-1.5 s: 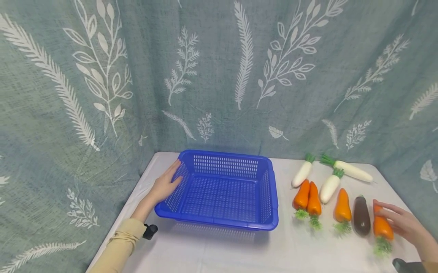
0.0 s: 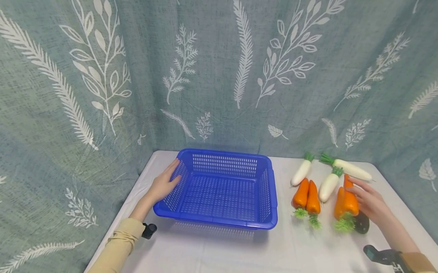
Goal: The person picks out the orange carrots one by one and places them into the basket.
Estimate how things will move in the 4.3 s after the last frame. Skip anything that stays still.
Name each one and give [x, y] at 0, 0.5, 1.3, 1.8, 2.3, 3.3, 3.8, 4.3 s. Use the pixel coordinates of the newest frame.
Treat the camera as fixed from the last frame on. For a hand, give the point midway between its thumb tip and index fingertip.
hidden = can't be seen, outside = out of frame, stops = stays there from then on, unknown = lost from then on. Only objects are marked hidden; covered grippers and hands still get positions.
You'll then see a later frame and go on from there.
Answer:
reddish-orange carrot: [350, 199] [338, 195] [317, 191] [300, 187] [287, 184] [264, 179] [251, 180] [241, 182]
right hand: [333, 180] [324, 176] [305, 174] [291, 171] [278, 168] [256, 164] [243, 165] [235, 167]

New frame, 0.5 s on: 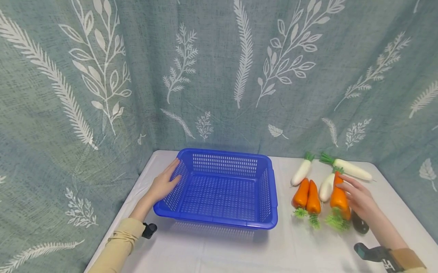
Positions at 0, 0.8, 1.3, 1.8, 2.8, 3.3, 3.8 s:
reddish-orange carrot: [339, 195] [317, 191] [301, 186] [288, 183] [264, 179] [251, 179] [241, 181]
right hand: [324, 176] [305, 174] [291, 170] [278, 168] [256, 163] [244, 165] [235, 167]

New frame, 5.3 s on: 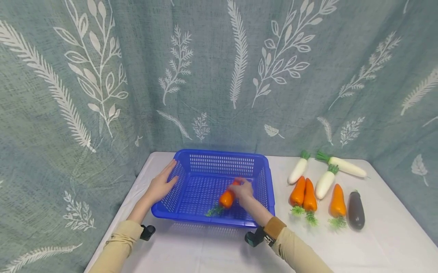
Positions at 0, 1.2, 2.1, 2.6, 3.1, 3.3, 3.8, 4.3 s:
reddish-orange carrot: [229, 196] [225, 198] [218, 193] stops
right hand: [223, 183] [217, 192] [212, 192] [215, 187] [215, 185] [215, 183] [215, 177] [220, 174]

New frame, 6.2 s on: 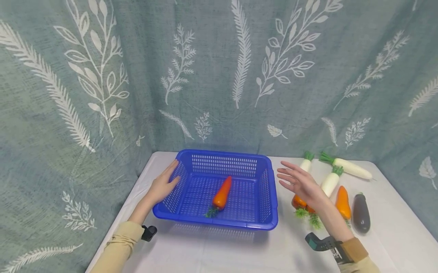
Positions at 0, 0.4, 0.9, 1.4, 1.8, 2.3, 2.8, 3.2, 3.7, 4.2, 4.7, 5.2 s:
light orange carrot: [343, 204] [343, 204] [343, 204] [343, 204] [343, 204] [338, 203] [334, 202] stops
right hand: [273, 164] [292, 167] [313, 173] [336, 182] [331, 187] [327, 194] [322, 196] stops

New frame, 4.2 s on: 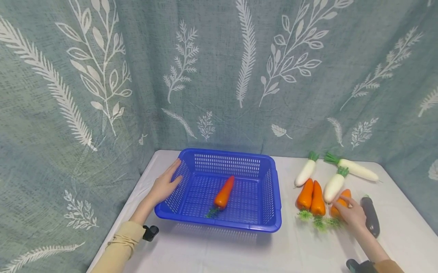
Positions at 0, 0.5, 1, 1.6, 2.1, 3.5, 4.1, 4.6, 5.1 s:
light orange carrot: [340, 204] [341, 205] [340, 204] [348, 193] [349, 194] [332, 188] [320, 183] [311, 181] [299, 180]
right hand: [327, 198] [326, 198] [327, 195] [336, 184] [337, 185] [321, 177] [309, 172] [300, 171] [289, 169]

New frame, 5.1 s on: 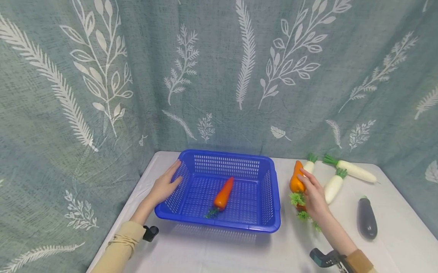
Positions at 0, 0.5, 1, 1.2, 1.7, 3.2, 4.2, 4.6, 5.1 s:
light orange carrot: [298, 179] [286, 176] [279, 174] [276, 172] [265, 170] [238, 180] [235, 196] stops
right hand: [288, 170] [277, 168] [271, 166] [269, 165] [257, 165] [229, 172] [223, 189] [222, 193] [221, 195]

